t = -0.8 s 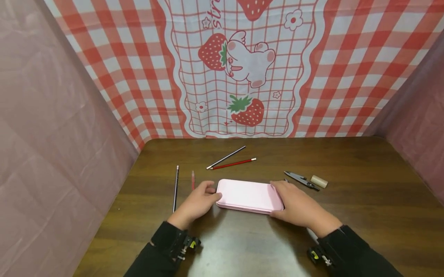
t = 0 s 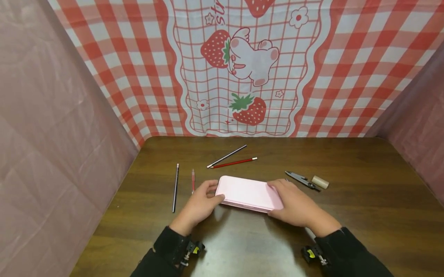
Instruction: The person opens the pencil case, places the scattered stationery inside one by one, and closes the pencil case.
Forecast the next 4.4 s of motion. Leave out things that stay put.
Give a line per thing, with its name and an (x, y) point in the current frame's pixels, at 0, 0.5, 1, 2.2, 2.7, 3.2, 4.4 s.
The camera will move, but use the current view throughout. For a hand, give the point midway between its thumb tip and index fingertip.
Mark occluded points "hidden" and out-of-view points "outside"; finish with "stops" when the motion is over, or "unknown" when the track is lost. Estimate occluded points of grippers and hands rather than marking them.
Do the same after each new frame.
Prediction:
pink pencil case: (248, 194) (250, 201) (250, 204) (248, 203) (249, 204) (250, 203) (254, 204)
left hand: (226, 188) (222, 195) (229, 199) stops
right hand: (271, 197) (273, 204) (274, 208) (255, 215) (250, 213) (250, 205) (282, 201)

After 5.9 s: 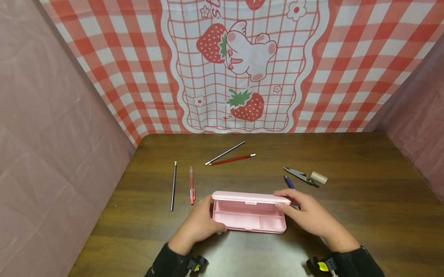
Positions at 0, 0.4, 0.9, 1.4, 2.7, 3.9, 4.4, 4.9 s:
right hand: (278, 199) (278, 197) (283, 191) (283, 179) (275, 190) (277, 191) (279, 190) (296, 183)

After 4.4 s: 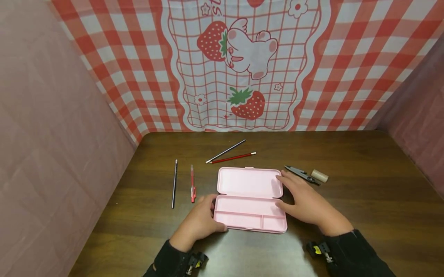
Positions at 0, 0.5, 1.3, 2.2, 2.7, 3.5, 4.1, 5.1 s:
tan eraser: (320, 176) hidden hidden hidden hidden (315, 172) (310, 171) (274, 209)
right hand: (280, 189) (297, 181) (315, 175) (317, 176) (316, 176) (317, 173) (311, 170) (274, 206)

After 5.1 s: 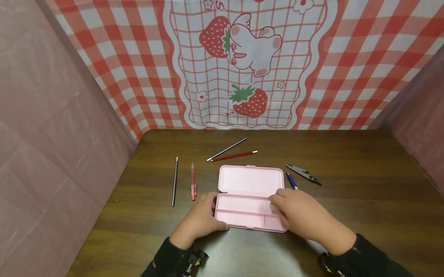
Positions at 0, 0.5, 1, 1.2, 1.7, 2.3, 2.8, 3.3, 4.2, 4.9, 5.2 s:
tan eraser: (275, 209) hidden hidden hidden hidden (272, 221) (272, 220) stops
right hand: (275, 206) (272, 222) (273, 222) (273, 222) (272, 222) (271, 220) (273, 220) (291, 193) (306, 177) stops

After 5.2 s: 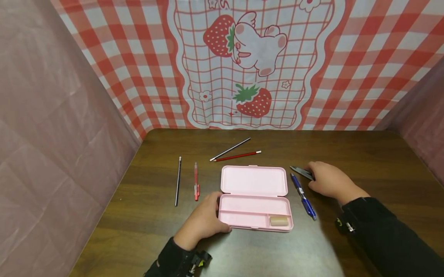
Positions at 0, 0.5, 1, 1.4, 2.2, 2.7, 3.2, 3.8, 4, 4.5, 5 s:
gray drawing compass: (305, 173) (305, 170) (294, 172) (286, 177) (266, 194) (248, 209) (239, 217) stops
right hand: (310, 177) (311, 172) (301, 175) (293, 179) (274, 195) (257, 210) (248, 216) (249, 222) (251, 223) (254, 225) (254, 220)

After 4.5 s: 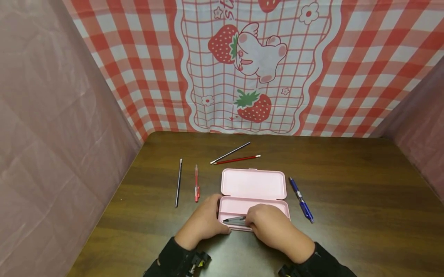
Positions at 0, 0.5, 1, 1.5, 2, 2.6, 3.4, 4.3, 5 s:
blue pen: (301, 199) (301, 199) (301, 199) (301, 199) (302, 195) (299, 187) (291, 176) (276, 183) (258, 202)
right hand: (253, 226) (254, 221) (282, 191) (300, 189) (304, 189) (304, 193) (297, 185) (280, 193) (262, 208)

